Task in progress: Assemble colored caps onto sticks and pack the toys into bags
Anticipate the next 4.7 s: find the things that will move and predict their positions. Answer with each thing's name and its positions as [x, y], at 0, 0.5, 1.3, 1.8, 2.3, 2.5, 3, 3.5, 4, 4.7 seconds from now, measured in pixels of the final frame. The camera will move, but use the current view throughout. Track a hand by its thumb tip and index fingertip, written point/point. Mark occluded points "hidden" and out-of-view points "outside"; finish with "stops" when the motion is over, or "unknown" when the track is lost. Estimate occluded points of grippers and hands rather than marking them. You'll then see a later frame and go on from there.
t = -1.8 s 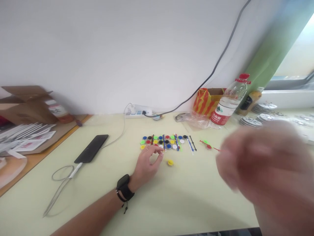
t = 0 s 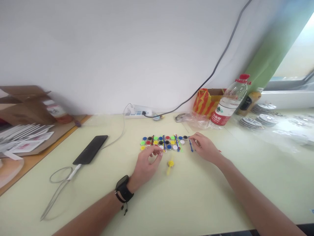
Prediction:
yellow cap-and-stick spinner toy: [171, 164] [171, 164] [171, 164] [171, 164] [178, 175] [195, 168] [208, 144] stops
white round cap: [182, 142] [182, 142] [190, 152] [173, 159] [170, 161] stops
white plastic stick: [188, 140] [187, 140] [195, 148] [179, 155] [179, 169] [194, 160] [206, 139] [168, 161] stops
left hand: [160, 153]/[163, 152] [160, 154]/[163, 153] [165, 160]/[167, 156] [170, 167]/[175, 161] [166, 161]/[172, 162] [169, 164]/[171, 163] [169, 165]/[171, 164] [170, 167]/[170, 152] [171, 165]/[172, 164] [171, 164]/[172, 164]
right hand: [193, 141]/[189, 142] [193, 143]/[189, 144] [198, 146]/[201, 151] [186, 153]/[183, 157] [180, 176]/[182, 178] [198, 168]/[201, 169] [206, 141]/[208, 141] [175, 159]/[174, 160] [168, 161]/[173, 158] [170, 160]/[174, 159]

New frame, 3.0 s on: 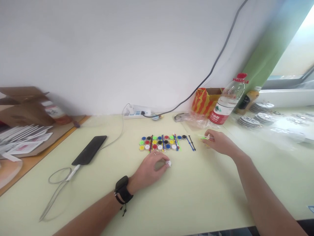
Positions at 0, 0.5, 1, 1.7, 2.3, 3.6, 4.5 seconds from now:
white plastic stick: [205, 138] [166, 160] [164, 160] [165, 160] [165, 162] [169, 165] [169, 165]
left hand: [168, 164]/[170, 163] [169, 166]/[169, 152] [170, 164]/[171, 163] [170, 164]/[171, 164] [168, 165]/[170, 165] [156, 152]/[158, 149] [158, 153]/[160, 153]
right hand: [205, 140]/[207, 140] [174, 158]/[172, 159] [167, 161]/[172, 158] [169, 159]/[173, 158] [167, 161]/[173, 159] [185, 154]/[201, 171] [191, 146]/[190, 144]

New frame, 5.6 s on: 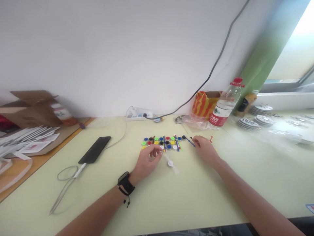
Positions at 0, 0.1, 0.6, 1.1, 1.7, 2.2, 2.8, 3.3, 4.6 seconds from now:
white round cap: [170, 163] [170, 163] [170, 163] [170, 163] [170, 163] [170, 163] [176, 173] stops
white plastic stick: [170, 163] [170, 163] [170, 163] [170, 163] [170, 163] [173, 165] [178, 174] stops
blue round cap: [179, 138] [179, 138] [179, 138] [179, 138] [179, 138] [179, 138] [186, 142] [181, 158] [172, 161]
blue plastic stick: [190, 142] [190, 142] [190, 142] [189, 140] [187, 140] [186, 138] [191, 141] [187, 153] [184, 150]
left hand: [161, 153]/[162, 152] [160, 153]/[162, 153] [161, 154]/[162, 154] [161, 154]/[162, 154] [162, 154]/[163, 154] [170, 166]/[172, 162] [170, 164]/[173, 163] [169, 164]/[173, 160] [171, 163]/[175, 161]
right hand: [198, 144]/[194, 144] [196, 144]/[192, 145] [191, 145]/[188, 144] [192, 144]/[191, 146] [189, 142]/[186, 141] [188, 140]/[185, 140] [193, 142]/[192, 144] [190, 153]/[188, 156] [178, 154]/[179, 154]

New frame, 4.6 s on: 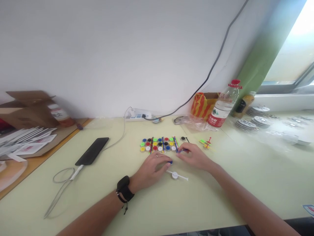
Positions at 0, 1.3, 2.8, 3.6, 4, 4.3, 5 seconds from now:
blue plastic stick: [183, 151] [188, 137] [172, 162] stops
left hand: [170, 165]/[174, 162] [168, 164]/[170, 154] [169, 168]/[172, 168] [162, 157]/[166, 153] stops
right hand: [177, 155]/[178, 155] [192, 139]/[186, 139] [174, 163]/[176, 159] [177, 168]/[183, 185] [186, 143]/[188, 151] [194, 146]/[191, 143] [195, 145]/[195, 146]

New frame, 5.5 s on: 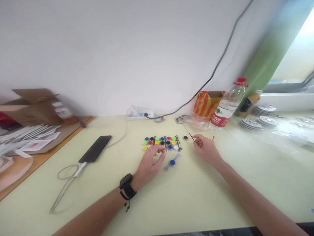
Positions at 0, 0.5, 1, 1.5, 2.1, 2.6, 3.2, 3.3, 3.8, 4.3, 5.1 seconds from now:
blue round cap: [172, 163] [172, 163] [172, 163] [172, 163] [172, 163] [177, 171] [177, 172] [178, 174] [205, 146] [206, 148] [206, 148]
blue plastic stick: [172, 163] [172, 163] [172, 163] [172, 163] [172, 163] [178, 174] [175, 171] [175, 173] [203, 145] [208, 148] [208, 148]
black round cap: [185, 138] [185, 138] [185, 138] [185, 138] [191, 146] [180, 160] [173, 164] [171, 163] [171, 163] stops
black plastic stick: [193, 139] [193, 138] [191, 139] [193, 141] [197, 145] [187, 156] [182, 162] [182, 166] [202, 139] [175, 155] [167, 164]
left hand: [164, 154]/[167, 150] [164, 153]/[167, 151] [164, 154]/[167, 151] [164, 154]/[167, 151] [168, 160]/[171, 155] [174, 169]/[178, 165] [173, 169]/[179, 166] [172, 168]/[176, 165] [171, 167]/[174, 163] [171, 164]/[172, 159] [174, 165]/[175, 162]
right hand: [195, 144]/[193, 140] [195, 143]/[194, 144] [197, 145]/[193, 146] [198, 147]/[193, 147] [204, 145]/[207, 149] [194, 155]/[194, 158] [179, 170]/[177, 170] [178, 175]/[177, 176] [203, 146]/[204, 142] [181, 153]/[179, 157] [175, 163]/[176, 163]

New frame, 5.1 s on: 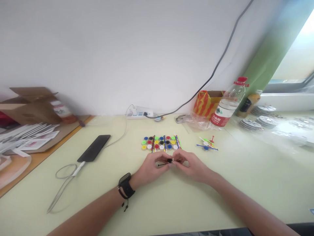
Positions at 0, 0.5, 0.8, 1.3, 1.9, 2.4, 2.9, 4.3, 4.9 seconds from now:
black plastic stick: [166, 164] [166, 167] [168, 165] [172, 161] [172, 159] [172, 159] [171, 158] stops
left hand: [173, 165]/[174, 161] [166, 168]/[169, 167] [171, 167]/[172, 165] [170, 161]/[169, 156] [170, 161]/[168, 156] [172, 162]/[169, 158] [170, 160]/[167, 156] stops
right hand: [174, 163]/[175, 163] [175, 166]/[175, 165] [175, 163]/[175, 163] [178, 156]/[173, 145] [179, 154]/[175, 159] [173, 162]/[175, 158] [181, 155]/[193, 174] [176, 160]/[171, 156] [178, 153]/[173, 153]

